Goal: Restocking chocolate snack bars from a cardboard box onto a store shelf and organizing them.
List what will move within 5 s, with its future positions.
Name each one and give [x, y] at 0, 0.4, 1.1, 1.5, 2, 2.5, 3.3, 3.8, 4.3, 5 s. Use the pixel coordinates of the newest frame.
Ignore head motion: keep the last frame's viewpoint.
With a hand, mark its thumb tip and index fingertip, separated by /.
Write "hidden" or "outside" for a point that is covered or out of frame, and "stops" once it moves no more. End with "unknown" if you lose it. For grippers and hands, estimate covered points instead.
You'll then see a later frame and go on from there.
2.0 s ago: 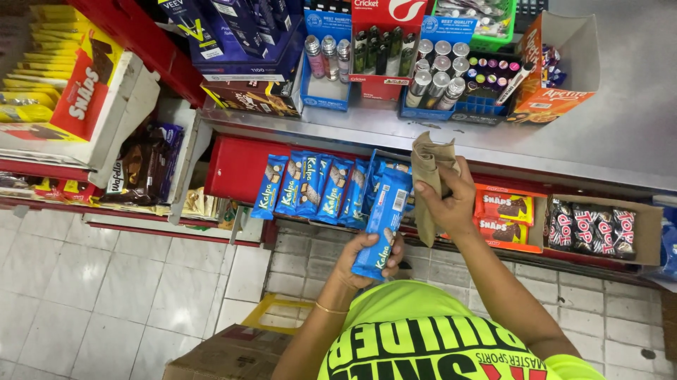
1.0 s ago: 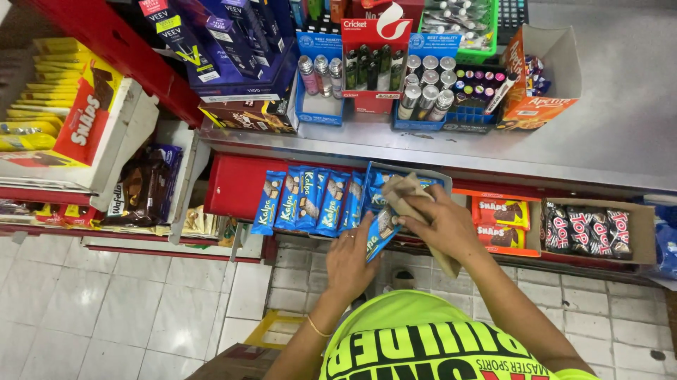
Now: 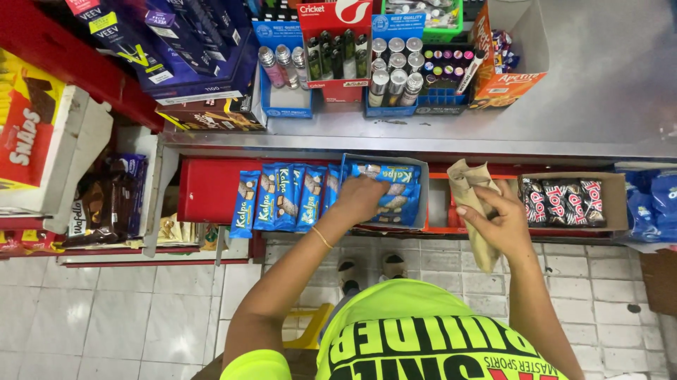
beige folded cloth: [475, 213] [474, 217] [444, 209] [443, 214] [436, 217] stops
left hand: [376, 208]/[384, 192] [383, 212]/[383, 202] [379, 206]/[380, 196] [383, 210]/[384, 192] [388, 199]/[391, 178] [392, 202]/[394, 176] [385, 219]/[387, 219] [375, 220]/[386, 204] [378, 219]/[390, 200] [379, 223]/[385, 214]
right hand: [458, 211]/[466, 193] [459, 216]/[466, 199] [430, 214]/[434, 195] [428, 218]/[431, 199] [418, 222]/[418, 201] [413, 223]/[412, 202] [418, 220]/[420, 199] stops

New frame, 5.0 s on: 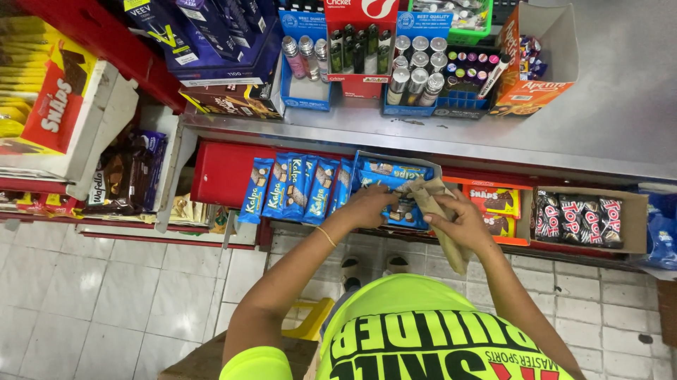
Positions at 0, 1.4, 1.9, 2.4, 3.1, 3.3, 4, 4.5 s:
beige folded cloth: [439, 220] [442, 222] [442, 221] [444, 222] [387, 189] [399, 171] [400, 250] [424, 253]
blue Kalpa bar: [298, 186] [298, 186] [304, 181] [302, 192] [358, 220] [356, 215] [326, 179] [357, 186]
left hand: [385, 220]/[393, 211] [341, 180]/[337, 173] [316, 198]/[301, 195] [291, 194]/[303, 186] [358, 232]/[360, 211] [351, 226]/[355, 209] [321, 186]/[318, 174] [351, 192]/[338, 174]
right hand: [424, 221]/[427, 200] [426, 221]/[428, 201] [424, 222]/[429, 199] [433, 225]/[432, 203] [379, 193]/[375, 170] [389, 169]/[392, 147] [397, 265]/[380, 247] [422, 270]/[409, 251]

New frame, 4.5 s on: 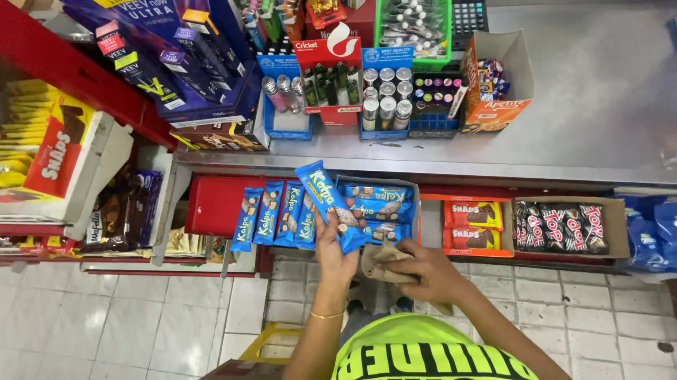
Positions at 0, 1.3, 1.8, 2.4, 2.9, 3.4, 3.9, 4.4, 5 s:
beige folded cloth: [400, 269] [478, 208] [519, 202] [506, 226] [457, 223] [421, 219] [443, 241] [326, 232] [344, 210]
blue Kalpa bar: [331, 206] [459, 234] [389, 205] [382, 196] [368, 206] stops
blue Kalpa bar: [246, 218] [246, 218] [246, 218] [246, 218] [246, 218] [245, 207] [243, 216] [328, 204] [321, 218]
left hand: [327, 211]/[315, 195] [465, 271]/[448, 221] [371, 230]/[375, 204] [366, 190]/[370, 186] [349, 209]/[352, 202] [247, 220]/[232, 220] [246, 214]/[250, 215] [284, 208]/[330, 203] [314, 222]/[317, 207]
right hand: [398, 287]/[385, 268] [475, 198]/[483, 186] [524, 186]/[536, 175] [502, 215]/[513, 202] [454, 214]/[458, 193] [429, 205]/[412, 194] [439, 236]/[452, 211] [314, 246]/[311, 226] [329, 220]/[335, 200]

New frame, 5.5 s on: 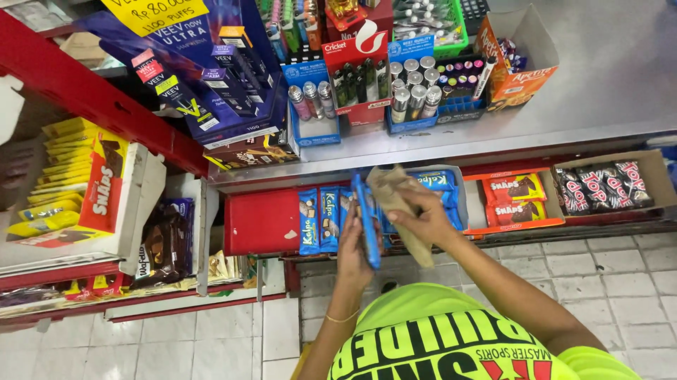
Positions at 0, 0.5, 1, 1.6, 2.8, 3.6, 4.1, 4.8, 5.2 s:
beige folded cloth: [400, 211] [433, 246] [525, 217] [498, 194] [453, 226] [406, 235] [447, 175] [477, 239] [450, 214]
blue Kalpa bar: [366, 220] [357, 197] [423, 203] [409, 202] [403, 208] stops
blue Kalpa bar: [308, 221] [308, 221] [308, 221] [308, 221] [295, 211] [381, 206] [408, 225] [392, 204] [419, 216]
left hand: [356, 216]/[356, 197] [356, 189]/[363, 185] [422, 225]/[422, 191] [406, 205]/[419, 190] [303, 221]/[288, 221] [346, 205]/[371, 191] [403, 221]/[405, 204] [398, 194]/[367, 180] [396, 202]/[415, 190]
right hand: [385, 216]/[389, 193] [423, 265]/[420, 245] [510, 223]/[516, 202] [485, 205]/[486, 185] [441, 235]/[433, 216] [405, 249]/[394, 232] [435, 180]/[437, 161] [485, 253]/[463, 245] [452, 235]/[441, 215]

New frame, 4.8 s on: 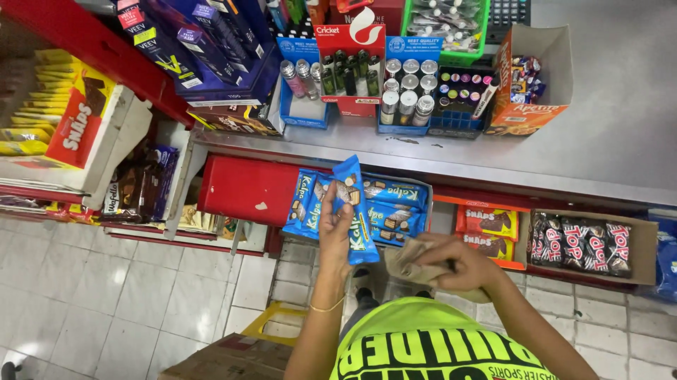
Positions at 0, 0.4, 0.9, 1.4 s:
beige folded cloth: [425, 267] [402, 236] [402, 206] [401, 272]
blue Kalpa bar: [355, 210] [387, 230] [363, 239] [312, 217]
left hand: [354, 204]/[333, 182] [358, 210]/[386, 202] [344, 213]/[368, 223] [292, 198]/[322, 190]
right hand: [427, 283]/[410, 269] [399, 257]/[392, 235] [393, 216]/[394, 193] [405, 290]/[389, 273]

